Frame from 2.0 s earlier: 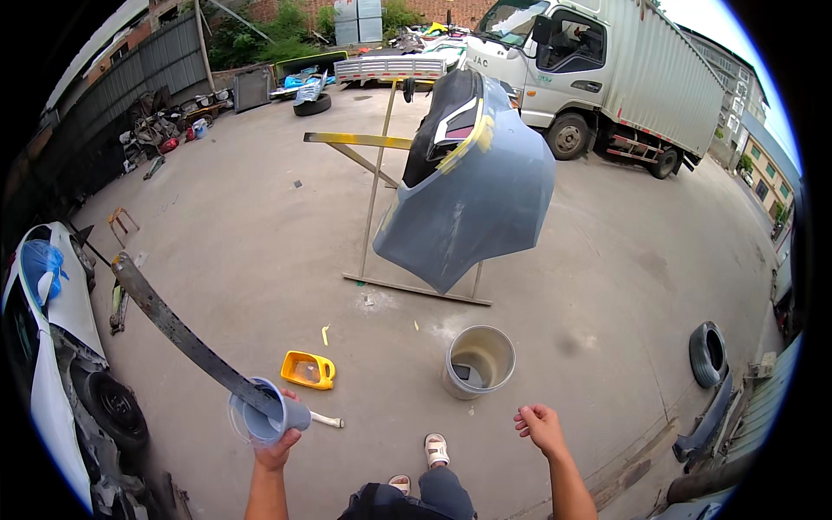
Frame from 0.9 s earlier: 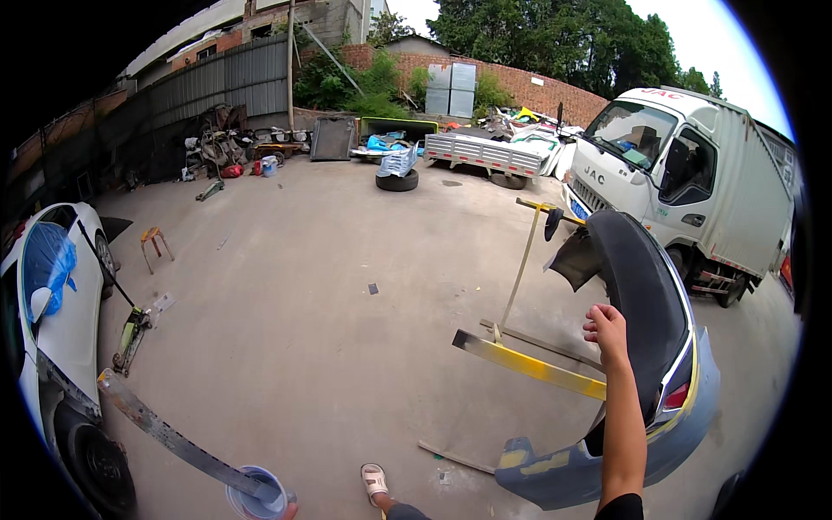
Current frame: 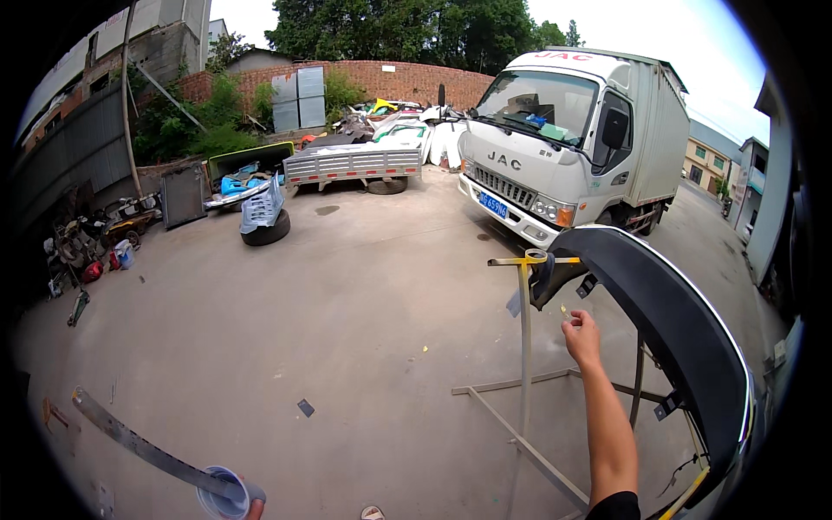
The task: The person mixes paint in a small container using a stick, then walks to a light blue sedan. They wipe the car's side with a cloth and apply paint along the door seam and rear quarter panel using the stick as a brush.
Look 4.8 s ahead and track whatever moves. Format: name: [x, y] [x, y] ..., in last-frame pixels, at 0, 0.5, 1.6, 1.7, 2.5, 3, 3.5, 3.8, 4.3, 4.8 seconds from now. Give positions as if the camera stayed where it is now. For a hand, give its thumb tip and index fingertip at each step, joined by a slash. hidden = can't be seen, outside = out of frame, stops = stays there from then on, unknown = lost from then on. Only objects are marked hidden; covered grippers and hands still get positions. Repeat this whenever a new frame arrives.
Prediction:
clear plastic paint cup: [229, 494] [271, 332] [326, 266] [332, 261] [369, 423] outside hidden hidden hidden hidden
long metal mixing stick: [150, 451] [223, 286] [303, 218] [313, 216] [491, 239] outside hidden hidden hidden hidden
dark grey and yellow cloth: [542, 274] [542, 274] [547, 278] [548, 271] outside outside hidden hidden hidden hidden
left hand: [261, 499]/[220, 475] [292, 337]/[264, 314] [343, 272]/[331, 254] [348, 269]/[340, 252] [462, 298]/[468, 307] outside unknown
right hand: [564, 323]/[573, 314] [540, 266]/[540, 280] [553, 277]/[561, 284] [563, 268]/[565, 275] outside outside outside unknown

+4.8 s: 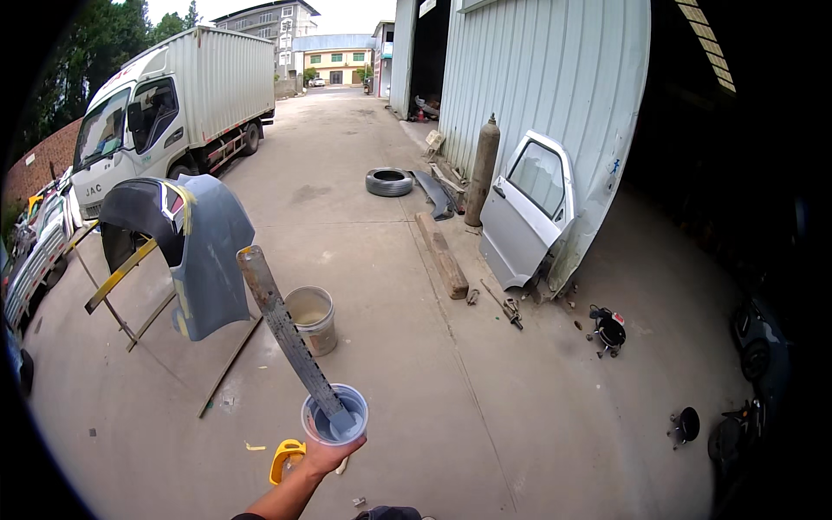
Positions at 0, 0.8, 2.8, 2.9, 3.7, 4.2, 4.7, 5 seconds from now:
clear plastic paint cup: [334, 416] [245, 344] [518, 284] [539, 279] [637, 268] [676, 276] [702, 285] [721, 292]
long metal mixing stick: [289, 338] [187, 352] [570, 271] [586, 264] [644, 239] [677, 251] [702, 259] [721, 272]
dark grey and yellow cloth: [380, 511] [361, 293] hidden hidden hidden hidden hidden [724, 368]
left hand: [366, 440]/[344, 405] [267, 333]/[232, 341] [500, 292]/[530, 291] [522, 289]/[549, 285] [640, 280]/[637, 263] [679, 288]/[676, 273] [704, 294]/[701, 282] [724, 299]/[720, 288]
right hand: outside [372, 286]/[374, 287] [345, 401]/[346, 404] [363, 416]/[364, 419] [599, 472]/[596, 473] [647, 451]/[644, 455] [711, 385]/[709, 386] [726, 367]/[725, 367]

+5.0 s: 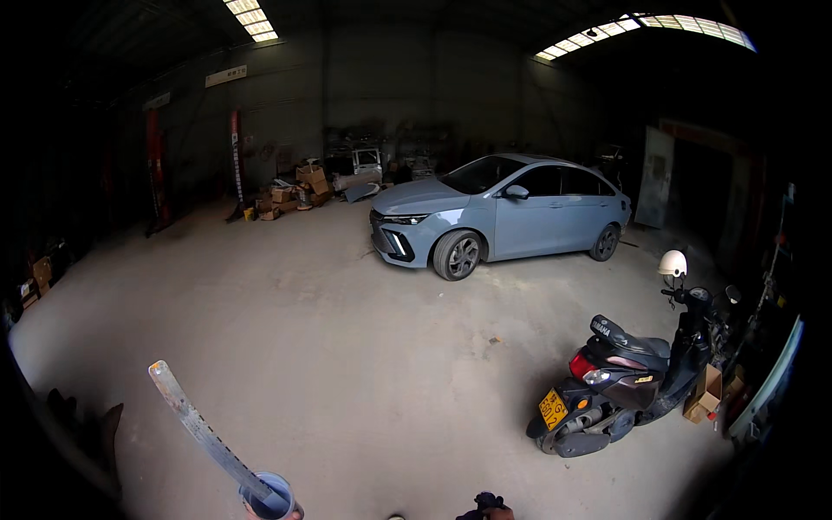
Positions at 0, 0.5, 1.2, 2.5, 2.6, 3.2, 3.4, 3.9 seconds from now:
clear plastic paint cup: [268, 498] [380, 310] [492, 232] [584, 207] [585, 206] hidden hidden hidden
long metal mixing stick: [208, 439] [351, 265] [481, 210] [576, 192] [577, 192] hidden hidden hidden
dark grey and yellow cloth: [484, 506] [523, 348] [572, 272] [631, 237] [631, 236] [619, 209] [609, 203] [599, 201]
left hand: [300, 513]/[257, 480] [393, 319]/[376, 301] [500, 240]/[490, 228] [588, 209]/[584, 206] [590, 209]/[585, 206] unknown
right hand: [486, 500]/[482, 498] [530, 346]/[524, 344] [583, 270]/[580, 267] [638, 236]/[634, 235] [638, 235]/[635, 234] [621, 207]/[620, 208] [608, 201]/[608, 203] [596, 201]/[597, 198]

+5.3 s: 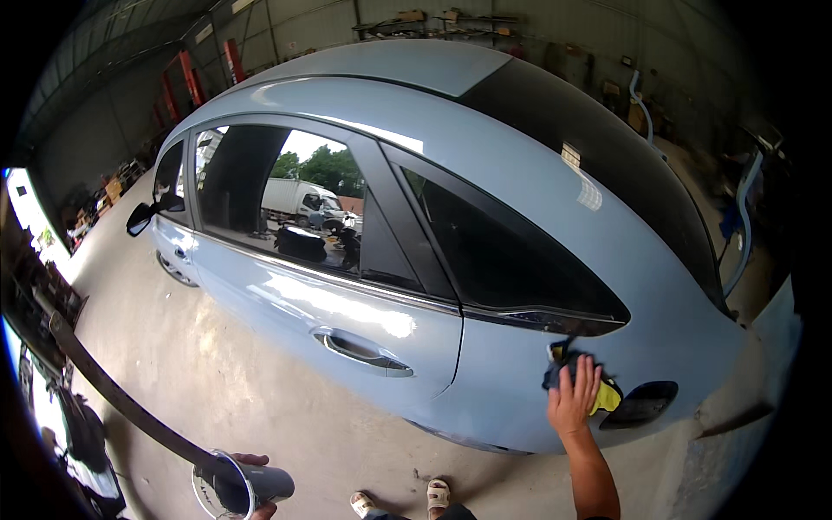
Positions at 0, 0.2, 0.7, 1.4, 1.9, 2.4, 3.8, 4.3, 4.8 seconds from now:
clear plastic paint cup: hidden hidden outside outside [218, 513] outside outside hidden hidden
long metal mixing stick: hidden hidden [137, 480] [137, 493] [129, 485] [177, 454] hidden hidden hidden
dark grey and yellow cloth: [580, 377] [492, 384] [440, 406] [402, 328] [420, 332] [643, 351] [671, 331] [729, 323] [733, 319]
right hand: [556, 385]/[566, 364] [468, 398]/[453, 385] [437, 415]/[412, 407] [388, 341]/[374, 316] [402, 343]/[395, 315] [637, 351]/[655, 333] [654, 339]/[666, 312] [731, 325]/[737, 315] [740, 322]/[743, 314]

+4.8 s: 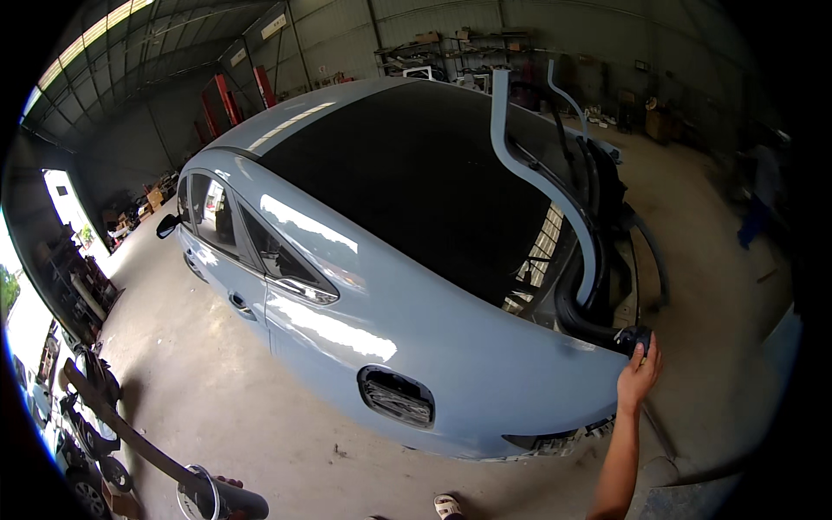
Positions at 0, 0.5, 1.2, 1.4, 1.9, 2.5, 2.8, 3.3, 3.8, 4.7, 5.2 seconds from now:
clear plastic paint cup: [218, 498] [231, 504] [221, 510] [195, 492] [183, 437] [222, 376] [217, 368] [234, 372] [255, 363] [276, 343] [279, 346]
long metal mixing stick: [130, 437] [147, 451] [144, 464] [133, 444] [146, 377] [217, 305] [217, 301] [256, 316] [240, 299] [288, 278] [284, 273]
dark grey and yellow cloth: [633, 341] [581, 297] [487, 265] stops
left hand: [246, 505]/[201, 469] [264, 507]/[215, 470] [251, 515]/[214, 491] [220, 501]/[191, 471] [193, 453]/[187, 421] [220, 397]/[226, 361] [216, 385]/[224, 356] [226, 387]/[243, 358] [248, 380]/[262, 349] [275, 358]/[278, 334] [277, 361]/[281, 338]
right hand: [643, 346]/[653, 334] [590, 298]/[603, 276] [449, 477]/[450, 482] [441, 498]/[449, 503] [397, 514]/outside [367, 457]/[362, 465] [374, 501]/[376, 510] [283, 392]/[290, 390] [232, 312]/[240, 313] [290, 265]/[291, 274] [285, 258]/[287, 268]

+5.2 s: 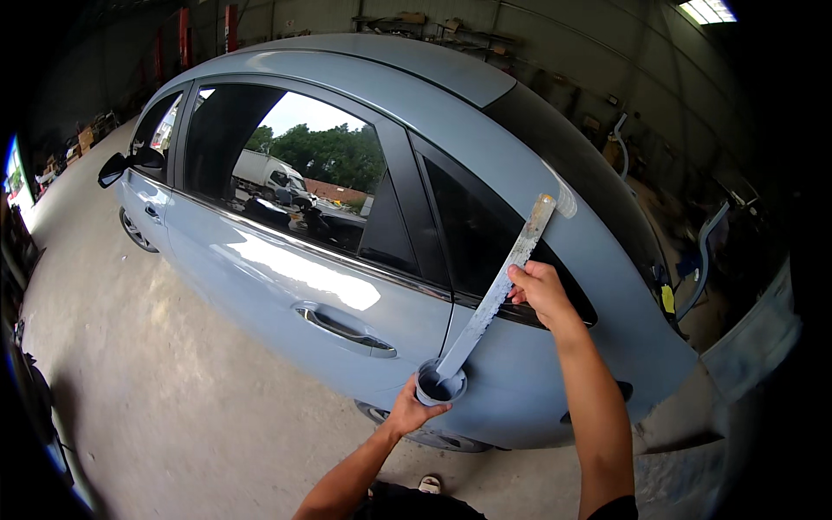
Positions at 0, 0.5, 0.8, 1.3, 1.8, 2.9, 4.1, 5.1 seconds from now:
clear plastic paint cup: [441, 383] [457, 388] [464, 388] [443, 383] [440, 383] [435, 394] [410, 410] [396, 413]
long metal mixing stick: [501, 287] [514, 319] [523, 328] [504, 314] [505, 290] [502, 302] [499, 330] [451, 380]
left hand: [450, 406]/[436, 372] [461, 408]/[447, 370] [467, 410]/[452, 369] [454, 405]/[437, 371] [450, 406]/[434, 370] [444, 417]/[432, 383] [413, 436]/[411, 401] [399, 435]/[396, 409]
right hand: [509, 267]/[505, 280] [500, 333]/[499, 337] [507, 341]/[504, 348] [517, 294]/[512, 305] [514, 272]/[511, 285] [510, 288]/[506, 300] [507, 321]/[501, 331] [470, 369]/[465, 374]

